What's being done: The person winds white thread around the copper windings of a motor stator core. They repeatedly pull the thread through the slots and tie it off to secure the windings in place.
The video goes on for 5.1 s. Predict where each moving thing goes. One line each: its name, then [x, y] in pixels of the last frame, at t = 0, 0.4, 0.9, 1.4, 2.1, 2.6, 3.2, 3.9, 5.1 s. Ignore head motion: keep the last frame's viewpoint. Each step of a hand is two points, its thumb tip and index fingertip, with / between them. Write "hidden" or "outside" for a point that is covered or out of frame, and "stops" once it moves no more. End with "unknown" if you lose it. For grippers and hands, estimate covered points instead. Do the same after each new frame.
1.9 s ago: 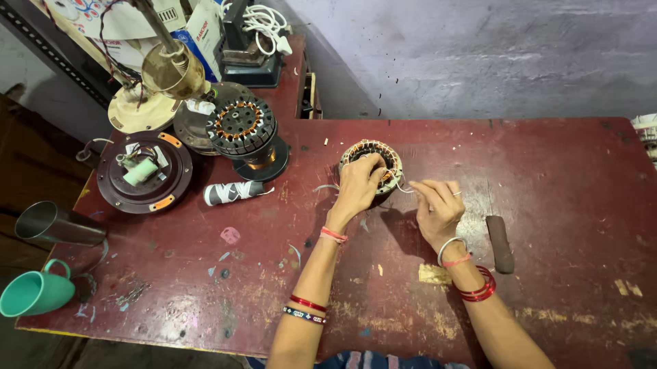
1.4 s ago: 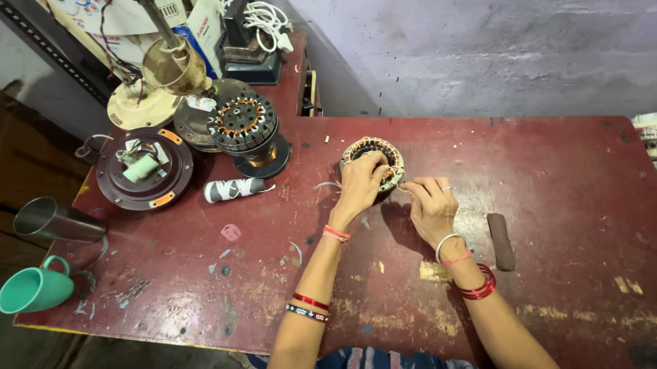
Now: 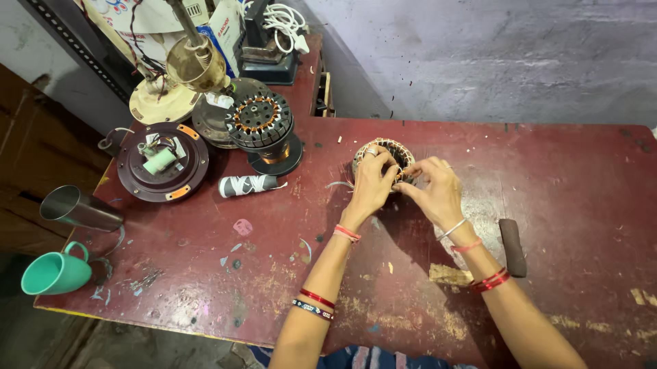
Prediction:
white binding thread: [398, 180] [403, 173] [402, 174] [404, 170] [398, 170] [407, 155] [409, 160] stops
right hand: [399, 187]/[410, 174] [401, 157]/[393, 151] [393, 172]/[397, 166] [394, 172]/[395, 165] [390, 148]/[390, 152] [412, 131]/[409, 137] [415, 132]/[413, 137] [419, 159]/[408, 156] [422, 159]/[412, 152]

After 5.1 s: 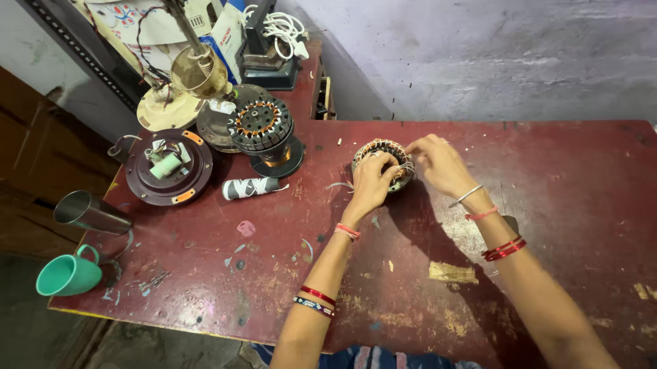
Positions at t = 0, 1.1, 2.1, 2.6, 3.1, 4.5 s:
white binding thread: [407, 162] [409, 150] [406, 164] [406, 161] [405, 162] [398, 172]
right hand: [420, 157]/[410, 150] [421, 153]/[416, 148] [406, 153]/[406, 148] [409, 149]/[408, 144] [403, 153]/[402, 148] [399, 184]/[397, 181]

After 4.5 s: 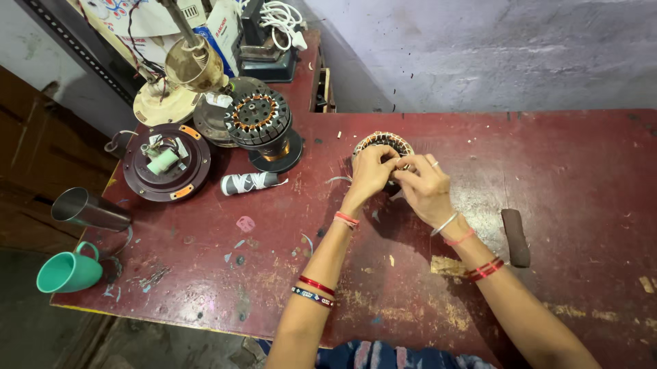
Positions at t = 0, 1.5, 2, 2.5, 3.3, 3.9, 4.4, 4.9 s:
white binding thread: [398, 164] [417, 165] [412, 169] [425, 163] [412, 171] [410, 175] [409, 179] [419, 158]
left hand: [398, 160]/[396, 160] [398, 161]/[394, 162] [398, 161]/[394, 161] [399, 162]/[395, 161] [404, 162]/[398, 160] [405, 164]/[399, 162] [397, 169]/[401, 151] [410, 185]/[399, 163]
right hand: [399, 175]/[397, 173] [439, 146]/[437, 143] [418, 173]/[421, 165] [439, 166]/[439, 161] [414, 177]/[420, 171] [417, 178]/[412, 177] [419, 190]/[416, 192] [430, 154]/[429, 151]

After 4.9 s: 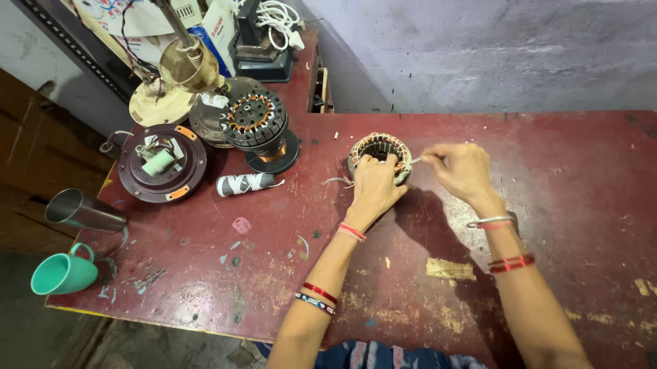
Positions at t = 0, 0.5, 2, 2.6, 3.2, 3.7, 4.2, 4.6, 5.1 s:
white binding thread: [415, 161] [399, 150] [416, 160] [411, 163] [410, 163] [409, 157] [406, 157] [413, 155] [415, 153]
left hand: [406, 188]/[395, 166] [400, 186]/[385, 174] [407, 164]/[405, 163] [404, 164]/[403, 166] [403, 166]/[399, 170] [401, 160]/[402, 160] [401, 161]/[399, 167] [403, 162]/[400, 166] [408, 162]/[404, 161]
right hand: [426, 157]/[425, 154] [407, 141]/[407, 139] [423, 167]/[421, 157] [413, 169]/[411, 165] [410, 169]/[408, 164] [413, 163]/[411, 158] [408, 163]/[405, 163] [421, 157]/[417, 155] [419, 157]/[416, 155]

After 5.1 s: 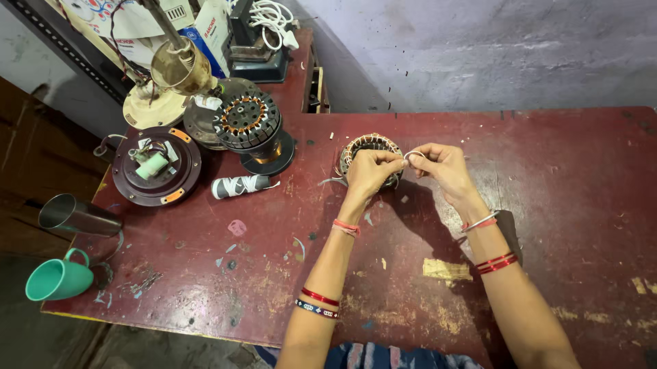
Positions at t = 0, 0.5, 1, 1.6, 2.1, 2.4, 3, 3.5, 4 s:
white binding thread: [411, 154] [411, 153] [400, 145] [402, 157] [406, 155] [405, 156] [404, 156] [403, 159] [406, 155]
left hand: [403, 164]/[399, 163] [402, 159]/[397, 163] [394, 153]/[394, 159] [396, 156]/[394, 169] stops
right hand: [414, 159]/[411, 156] [411, 165]/[409, 153] [435, 140]/[426, 142] [415, 159]/[411, 157] [415, 156]/[417, 153] [412, 157]/[416, 154] [412, 160]/[414, 160] [409, 159]/[412, 159] [413, 158]/[413, 150]

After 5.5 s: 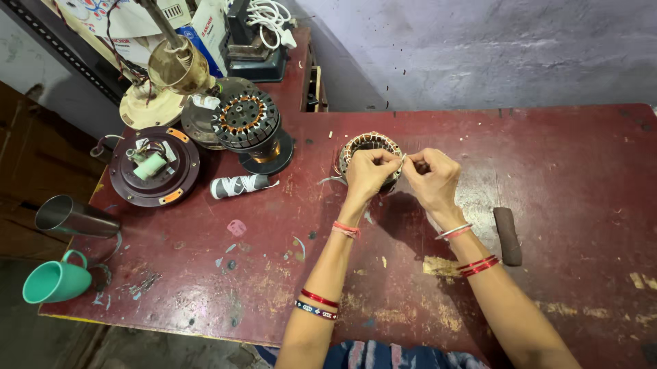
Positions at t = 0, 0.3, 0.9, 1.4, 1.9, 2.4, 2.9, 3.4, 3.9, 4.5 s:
white binding thread: [404, 157] [413, 152] [388, 157] [403, 155] [400, 160] [405, 162] [414, 155] [415, 163] [422, 163] [397, 182]
left hand: [399, 161]/[397, 162] [398, 161]/[397, 163] [391, 151]/[393, 148] [398, 153]/[398, 144] [369, 184]/[377, 169] [376, 183]/[380, 169] [378, 180]/[383, 165] [380, 169]/[379, 167] stops
right hand: [407, 157]/[414, 161] [427, 149]/[430, 153] [433, 169]/[438, 162] [396, 166]/[394, 162] [412, 153]/[406, 157] [414, 158]/[408, 161] [419, 155]/[413, 157] [435, 149]/[431, 146] [458, 146]/[455, 145] [409, 198]/[409, 187]

